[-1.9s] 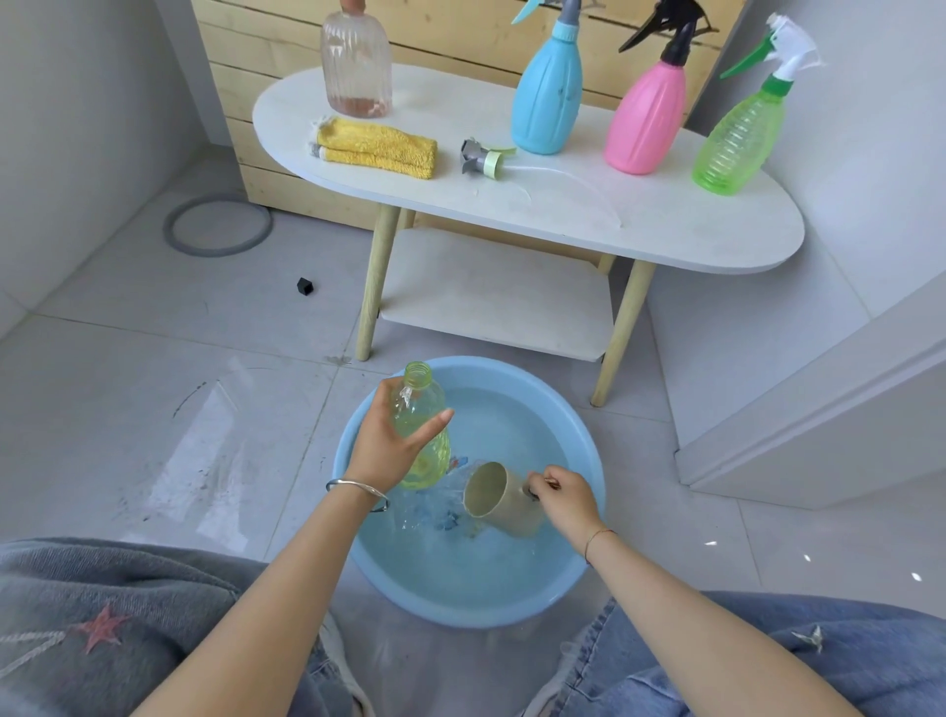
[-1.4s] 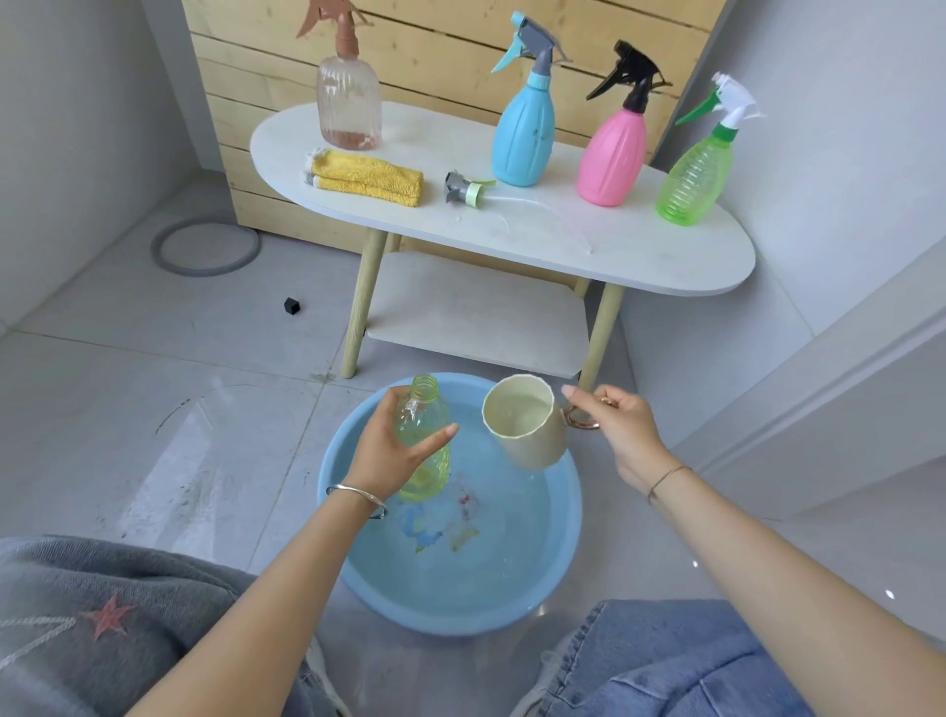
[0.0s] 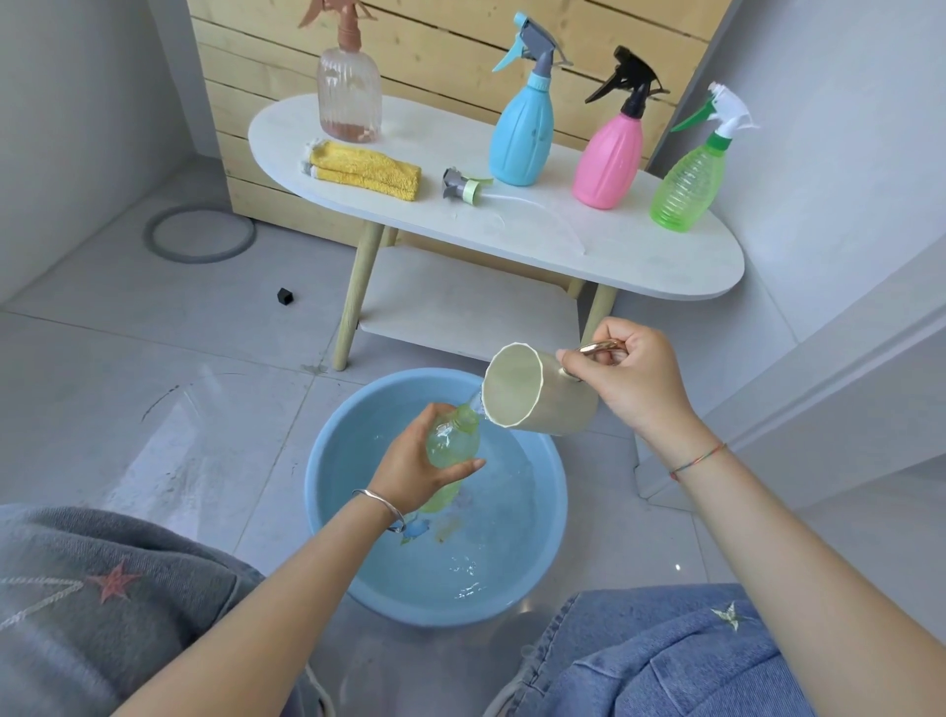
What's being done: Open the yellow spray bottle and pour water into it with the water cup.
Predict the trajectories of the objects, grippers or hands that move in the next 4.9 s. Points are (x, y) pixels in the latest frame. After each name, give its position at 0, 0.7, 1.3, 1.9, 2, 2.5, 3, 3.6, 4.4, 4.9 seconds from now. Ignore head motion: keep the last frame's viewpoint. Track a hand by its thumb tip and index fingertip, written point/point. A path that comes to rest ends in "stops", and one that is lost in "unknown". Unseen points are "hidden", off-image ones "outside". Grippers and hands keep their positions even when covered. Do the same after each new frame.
translucent yellow spray bottle: (449, 449) (452, 459) (453, 462) (452, 464) (452, 464) (441, 456) (413, 452) (409, 447) (422, 449) (441, 459)
cream cup with metal ring handle: (538, 390) (538, 386) (524, 387) (500, 388) (496, 389) (511, 393) (496, 506) (466, 523) (522, 393) (510, 409)
left hand: (484, 460)/(458, 418) (484, 469)/(459, 426) (485, 471)/(460, 430) (485, 473)/(460, 430) (485, 471)/(460, 429) (474, 461)/(449, 422) (446, 448)/(417, 413) (439, 444)/(412, 408) (455, 450)/(424, 413) (477, 471)/(450, 425)
right hand: (559, 356)/(600, 370) (558, 353)/(594, 363) (533, 362)/(570, 364) (503, 379)/(537, 381) (499, 384)/(530, 386) (530, 363)/(568, 378) (495, 479)/(515, 490) (481, 499)/(502, 506) (556, 361)/(579, 372) (533, 373)/(576, 385)

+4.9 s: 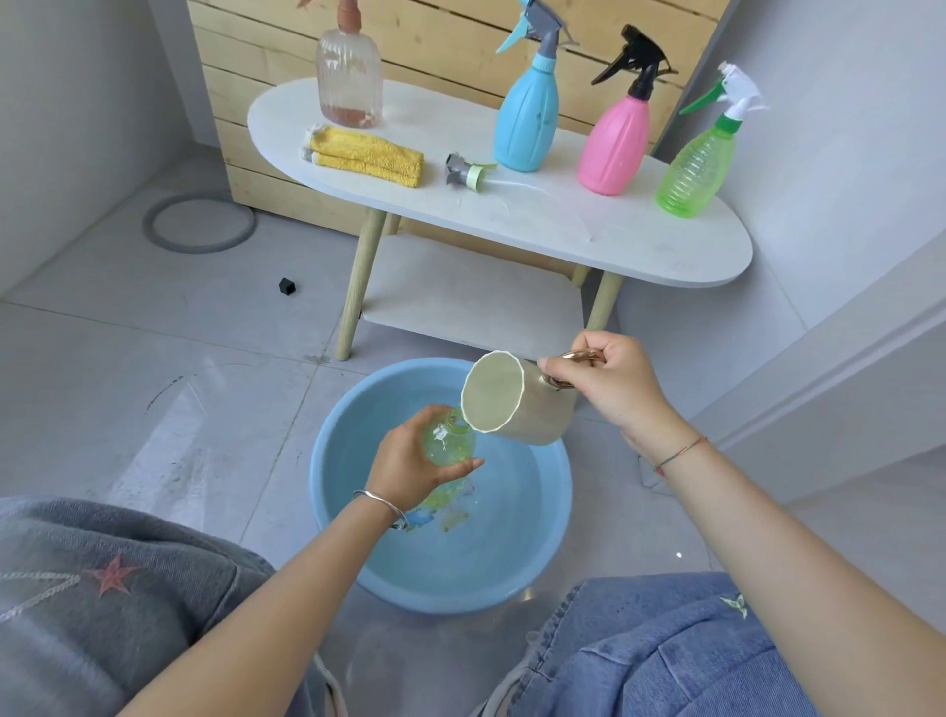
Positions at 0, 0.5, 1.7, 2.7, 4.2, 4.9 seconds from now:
cream cup with metal ring handle: (516, 398) (520, 384) (504, 380) (516, 396) (509, 381) (510, 388)
left hand: (482, 460)/(455, 414) (478, 461)/(447, 415) (482, 461)/(454, 419) (468, 457)/(438, 413) (465, 448)/(434, 408) (479, 458)/(451, 413)
right hand: (539, 361)/(583, 373) (539, 354)/(578, 363) (507, 362)/(543, 362) (537, 375)/(568, 385) (543, 358)/(584, 370) (531, 359)/(575, 372)

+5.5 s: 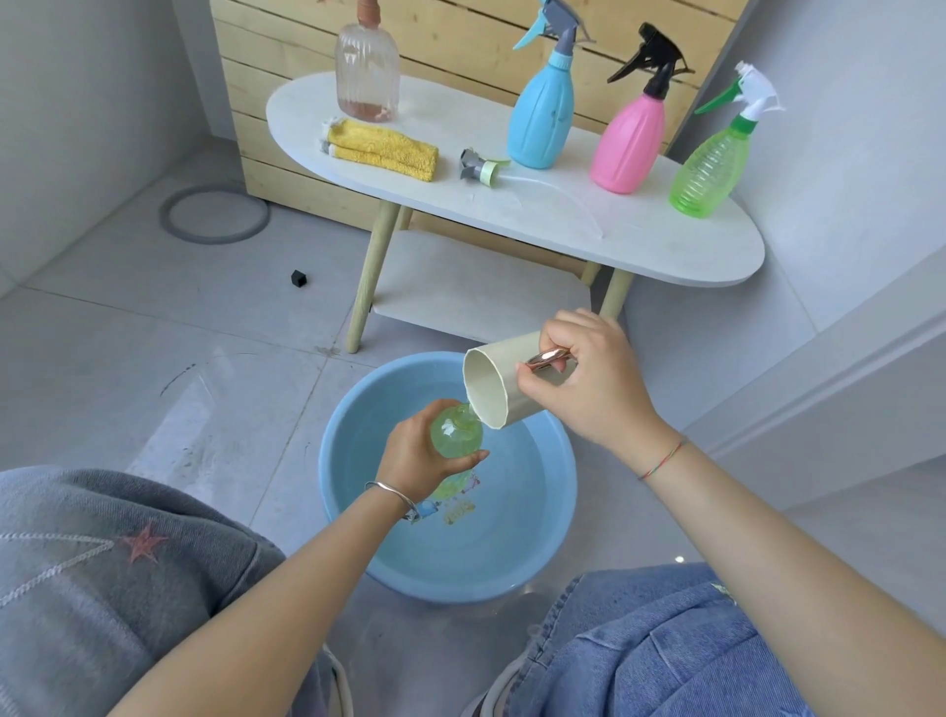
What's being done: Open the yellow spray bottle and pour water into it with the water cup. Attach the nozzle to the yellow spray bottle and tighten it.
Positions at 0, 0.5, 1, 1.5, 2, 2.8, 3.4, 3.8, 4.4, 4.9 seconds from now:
translucent yellow spray bottle: (455, 442) (453, 439) (436, 416) (443, 404) (478, 269) (546, 125) (527, 144) (486, 127) (480, 125) (537, 132)
cream cup with metal ring handle: (511, 378) (514, 372) (536, 385) (553, 380) (629, 263) (666, 191) (667, 176) stops
grey and pale green spray nozzle with tube: (479, 169) (479, 169) (479, 169) (479, 169) (479, 169) (479, 169) (479, 169) (479, 169) (506, 143) outside
left hand: (488, 450)/(459, 404) (488, 446)/(456, 402) (472, 416)/(438, 374) (479, 398)/(446, 357) (516, 259)/(471, 219) (579, 122)/(542, 97) (559, 137)/(517, 107) (521, 112)/(477, 97) (513, 118)/(481, 101) (577, 123)/(539, 108)
right hand: (524, 361)/(560, 365) (540, 346)/(581, 360) (545, 378)/(577, 380) (558, 379)/(591, 388) (694, 236)/(721, 268) (720, 187)/(733, 210) (702, 153)/(734, 141) (526, 152)/(529, 147) (506, 142)/(516, 160) outside

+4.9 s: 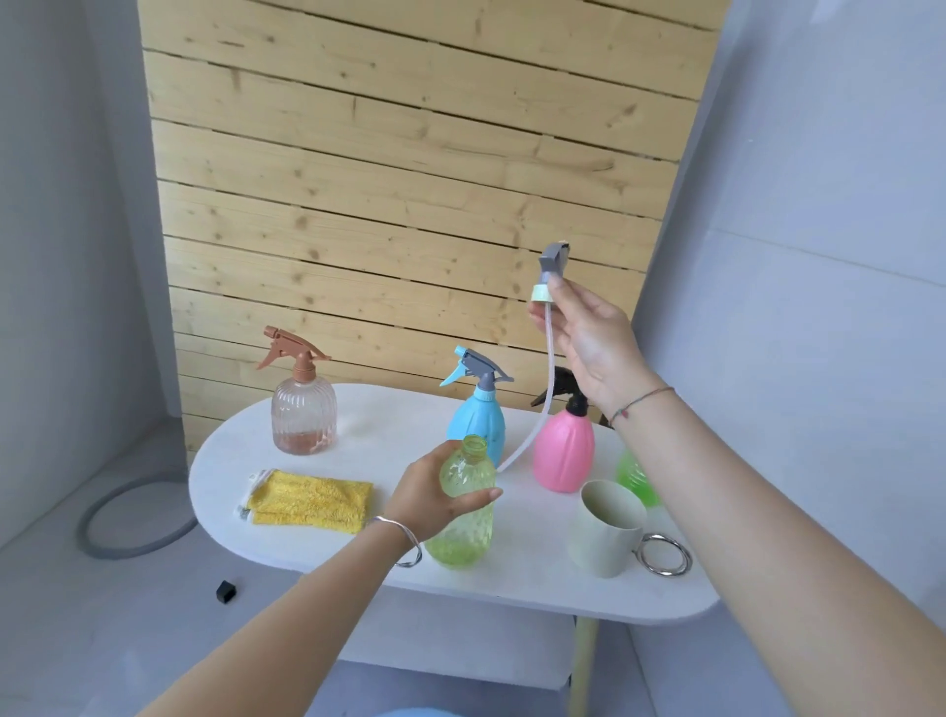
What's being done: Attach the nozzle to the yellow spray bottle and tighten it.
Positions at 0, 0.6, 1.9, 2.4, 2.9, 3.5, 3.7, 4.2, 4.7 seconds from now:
grey and pale green spray nozzle with tube: (551, 266) (529, 289) (502, 410) stops
left hand: (504, 489)/(468, 452) (508, 490)/(473, 447) (479, 432)/(481, 398) (503, 409)/(510, 396) stops
right hand: (545, 279)/(538, 281) (512, 306)/(511, 296) (478, 439)/(477, 419) (477, 450)/(471, 428) (465, 439)/(475, 432) (472, 438)/(469, 429) (479, 443)/(465, 430) (472, 454)/(471, 436) (471, 443)/(465, 425)

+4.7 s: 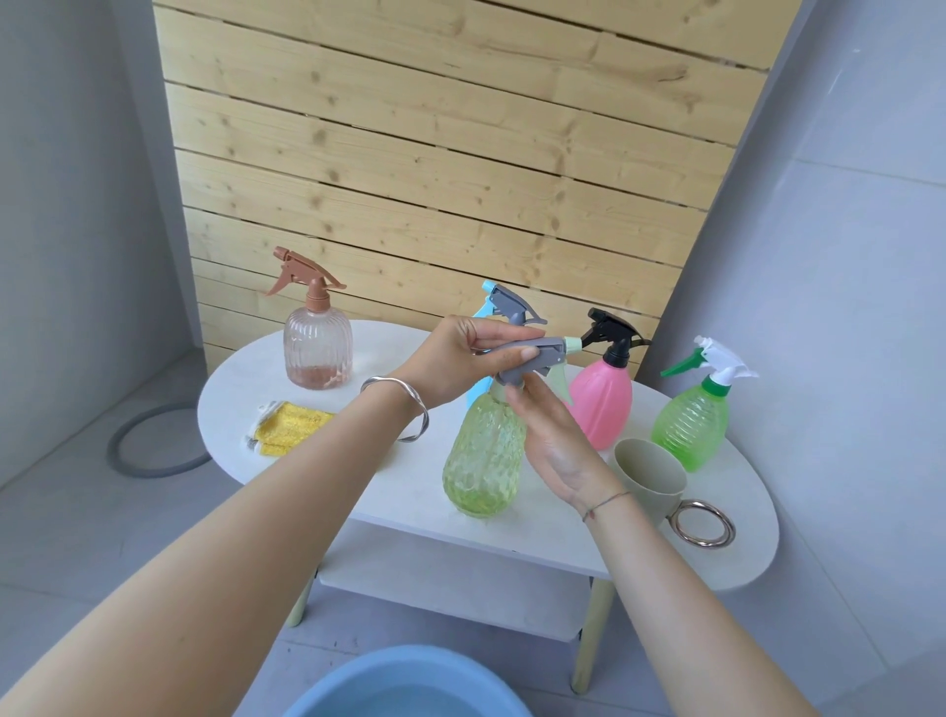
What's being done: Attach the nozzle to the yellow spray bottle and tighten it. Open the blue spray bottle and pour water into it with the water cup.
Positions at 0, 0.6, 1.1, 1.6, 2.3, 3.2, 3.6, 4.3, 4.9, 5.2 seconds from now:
translucent yellow spray bottle: (483, 457) (483, 457) (482, 455) (480, 452) (418, 345) (383, 362) (391, 359) (396, 349) stops
grey and pale green spray nozzle with tube: (532, 356) (531, 356) (524, 356) (521, 353) (452, 222) (396, 273) (397, 268) (402, 265) (394, 264) (394, 264)
left hand: (528, 351)/(541, 329) (527, 352)/(541, 328) (491, 454)/(484, 391) (494, 464)/(482, 418) (417, 380)/(408, 330) (400, 386)/(368, 346) (357, 379)/(366, 337) (369, 379)/(376, 338) (443, 365)/(437, 333) (512, 411)/(474, 343)
right hand: (495, 386)/(489, 367) (497, 387)/(493, 374) (497, 393)/(487, 366) (488, 382)/(492, 360) (424, 269)/(430, 249) (376, 328)/(412, 312) (391, 356)/(417, 328) (390, 349)/(418, 321) (496, 336)/(515, 333) (495, 325)/(505, 333)

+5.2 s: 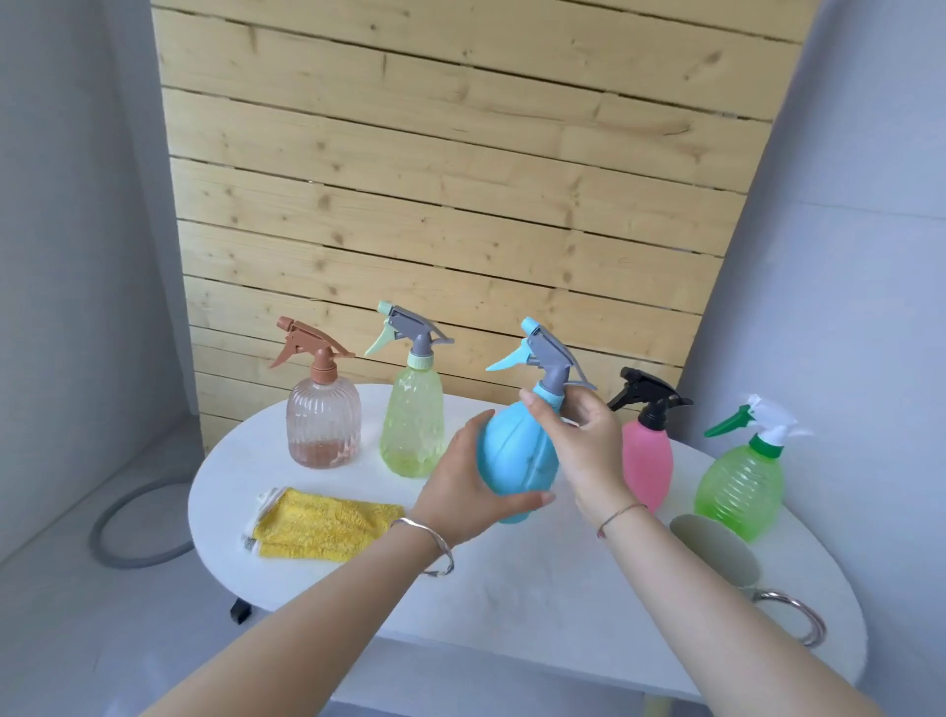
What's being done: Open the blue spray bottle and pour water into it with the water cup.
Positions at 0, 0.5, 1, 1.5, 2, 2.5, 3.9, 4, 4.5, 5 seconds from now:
cream cup with metal ring handle: (715, 557) (715, 557) (715, 557) (715, 557) (715, 557) (715, 557) (715, 557) (715, 557) (699, 572) (811, 653)
blue spray bottle: (519, 452) (612, 514) hidden hidden hidden hidden (441, 615) (453, 621) (518, 682) outside
grey and blue spray nozzle: (544, 353) (659, 269) hidden hidden hidden hidden (524, 550) (540, 568) stops
left hand: (550, 492)/(499, 412) (627, 537)/(616, 486) unknown
right hand: (523, 394)/(534, 401) (647, 339)/(580, 359) outside/(833, 258) unknown

